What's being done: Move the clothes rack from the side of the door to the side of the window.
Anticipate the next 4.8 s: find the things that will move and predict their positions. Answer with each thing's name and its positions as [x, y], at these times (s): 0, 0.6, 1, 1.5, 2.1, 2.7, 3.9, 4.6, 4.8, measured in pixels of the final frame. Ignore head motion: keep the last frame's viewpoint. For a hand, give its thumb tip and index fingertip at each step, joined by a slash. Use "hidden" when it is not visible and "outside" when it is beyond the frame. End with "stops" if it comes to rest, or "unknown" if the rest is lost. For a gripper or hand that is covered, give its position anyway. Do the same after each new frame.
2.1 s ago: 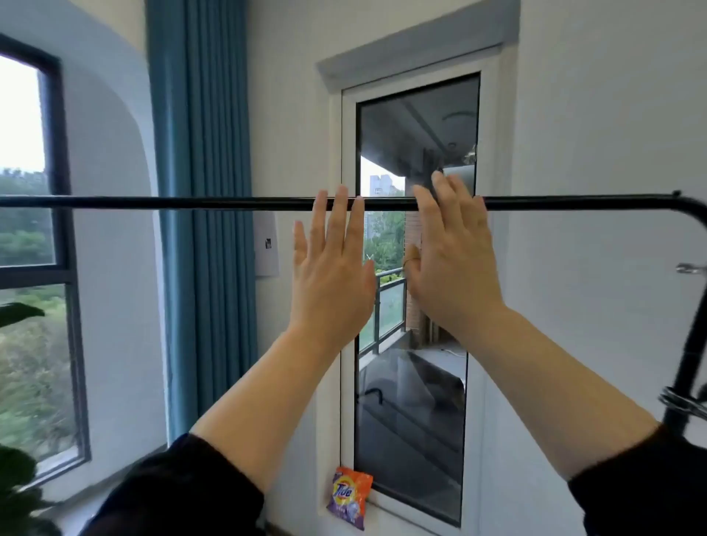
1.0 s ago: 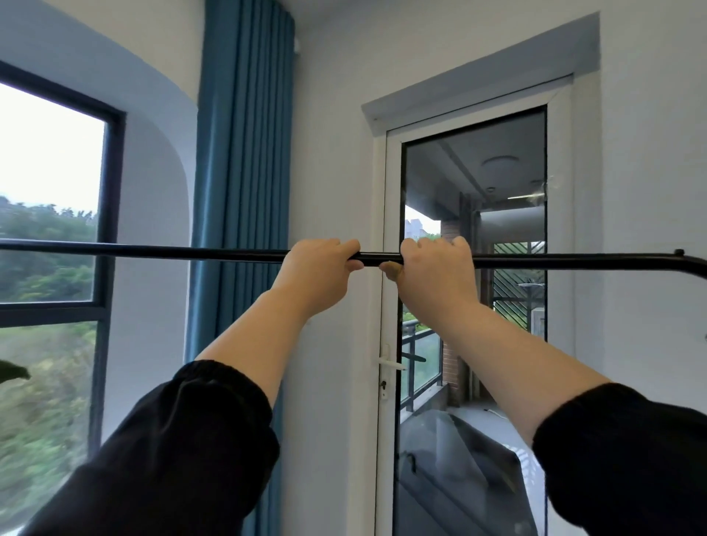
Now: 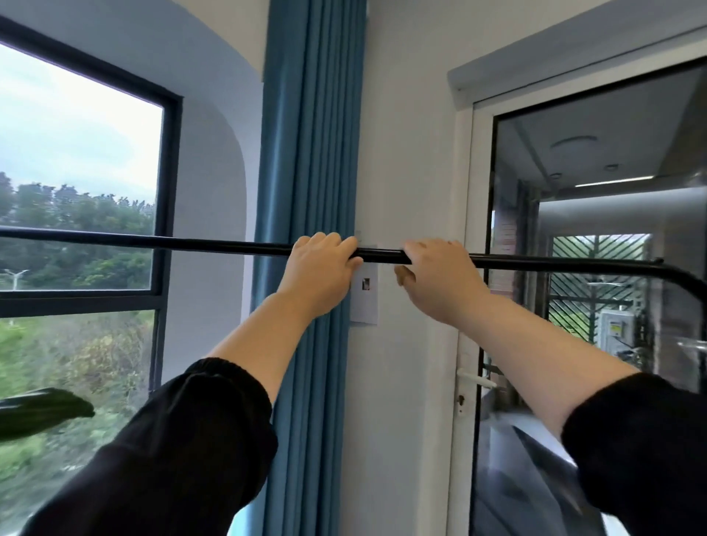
black metal clothes rack: [379, 255] [653, 270] [589, 268] [426, 263] [401, 258] [485, 498] outside outside outside
left hand: [357, 251]/[350, 252] [635, 266]/[606, 262] [560, 259]/[536, 266] [404, 255]/[390, 263] [416, 392]/[408, 355] outside outside outside outside
right hand: [398, 260]/[406, 258] [662, 277]/[677, 263] [619, 264]/[636, 272] [443, 262]/[463, 266] [459, 312]/[475, 269] [495, 488]/[506, 473] [338, 527]/[342, 525] [215, 528]/[215, 520] [190, 528]/[189, 518]

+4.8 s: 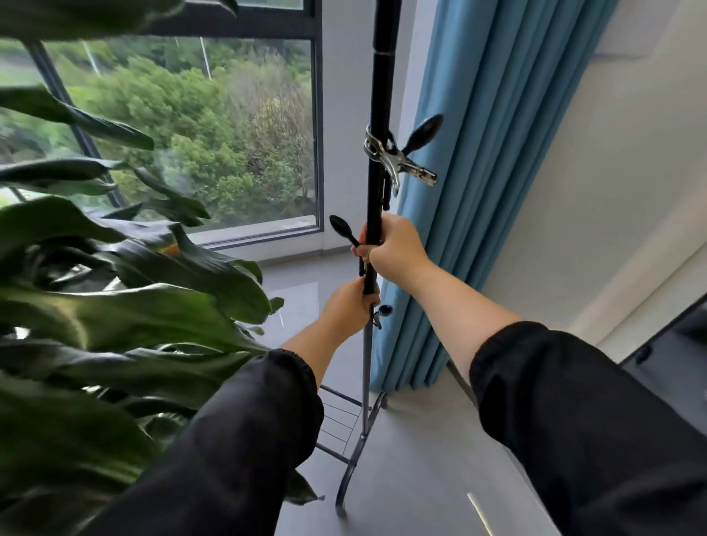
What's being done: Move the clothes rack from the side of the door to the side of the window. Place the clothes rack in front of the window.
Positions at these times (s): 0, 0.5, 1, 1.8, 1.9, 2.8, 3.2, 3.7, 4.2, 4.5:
black metal clothes rack: [371, 271] [335, 245] [354, 211] [366, 172] [365, 171] [340, 145] [351, 134] [353, 100] [353, 100] [368, 19]
left hand: [369, 295]/[376, 298] [333, 270]/[343, 269] [350, 234]/[359, 233] [366, 197]/[368, 199] [366, 190]/[366, 193] [339, 162]/[340, 164] [354, 149]/[353, 149] [343, 94]/[343, 92] outside outside
right hand: [365, 253]/[365, 243] [329, 227]/[327, 216] [347, 190]/[349, 181] [365, 159]/[360, 152] [364, 152]/[360, 146] [339, 129]/[335, 123] [352, 119]/[349, 113] [364, 85]/[366, 91] outside outside

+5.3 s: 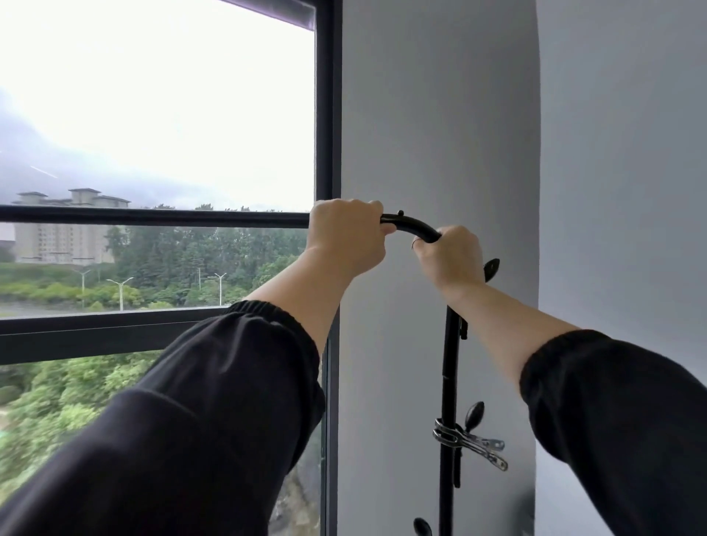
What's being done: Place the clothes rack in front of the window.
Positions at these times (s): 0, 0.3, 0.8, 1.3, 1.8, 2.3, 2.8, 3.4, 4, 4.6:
black metal clothes rack: [452, 337] [438, 324] [413, 307] [390, 323] [399, 409] [401, 454] [378, 451] [387, 436] [400, 420] [422, 413]
left hand: [388, 215]/[366, 213] [388, 223]/[369, 223] [376, 231]/[360, 234] [349, 273]/[353, 242] [392, 421]/[375, 399] [404, 475]/[400, 466] [381, 468]/[384, 469] [389, 451]/[390, 451] [403, 436]/[404, 437] [426, 430]/[425, 435]
right hand: [422, 243]/[436, 257] [412, 243]/[422, 258] [396, 247]/[402, 258] [382, 264]/[394, 252] [402, 385]/[437, 367] [395, 425]/[396, 428] [374, 418]/[372, 416] [384, 404]/[383, 403] [399, 393]/[399, 391] [421, 387]/[424, 388]

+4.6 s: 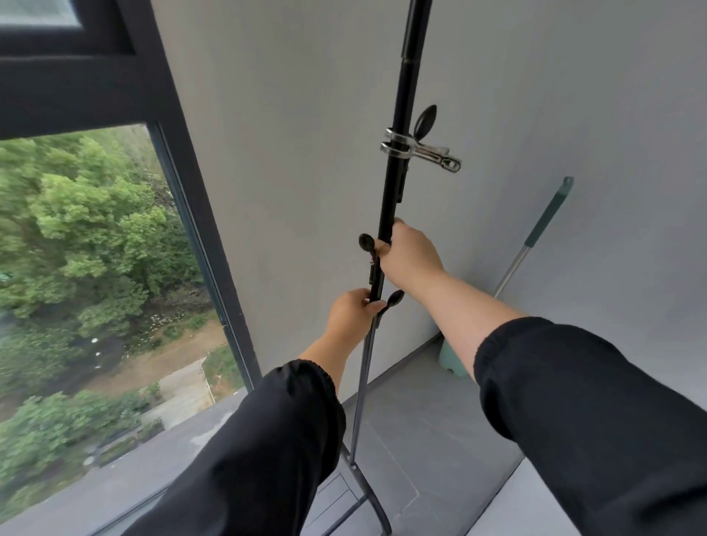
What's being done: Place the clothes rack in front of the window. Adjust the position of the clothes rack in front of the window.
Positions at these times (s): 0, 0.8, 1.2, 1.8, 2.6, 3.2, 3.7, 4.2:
black metal clothes rack: [378, 282] [375, 384] [375, 384] [375, 384] [375, 384] [375, 384] hidden hidden
left hand: [381, 301]/[380, 310] [198, 350]/[215, 346] outside unknown
right hand: [378, 239]/[383, 238] [372, 323]/[371, 293] [30, 328]/[55, 278] outside unknown

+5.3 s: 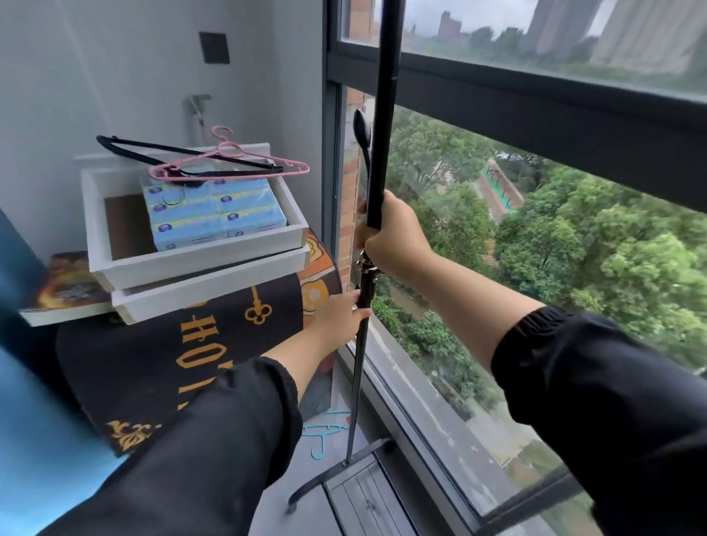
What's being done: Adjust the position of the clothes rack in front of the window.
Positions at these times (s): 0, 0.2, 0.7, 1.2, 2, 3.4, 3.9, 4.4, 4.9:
black metal clothes rack: [366, 290] [364, 272] [353, 246] [316, 228] [295, 217] hidden hidden hidden hidden
left hand: [369, 307]/[370, 307] [367, 293]/[365, 291] [354, 266]/[354, 268] [326, 250]/[328, 250] [309, 239]/[309, 239] unknown
right hand: [366, 229]/[362, 214] [366, 214]/[360, 201] [356, 191]/[348, 178] [320, 177]/[314, 165] [300, 169]/[294, 159] unknown

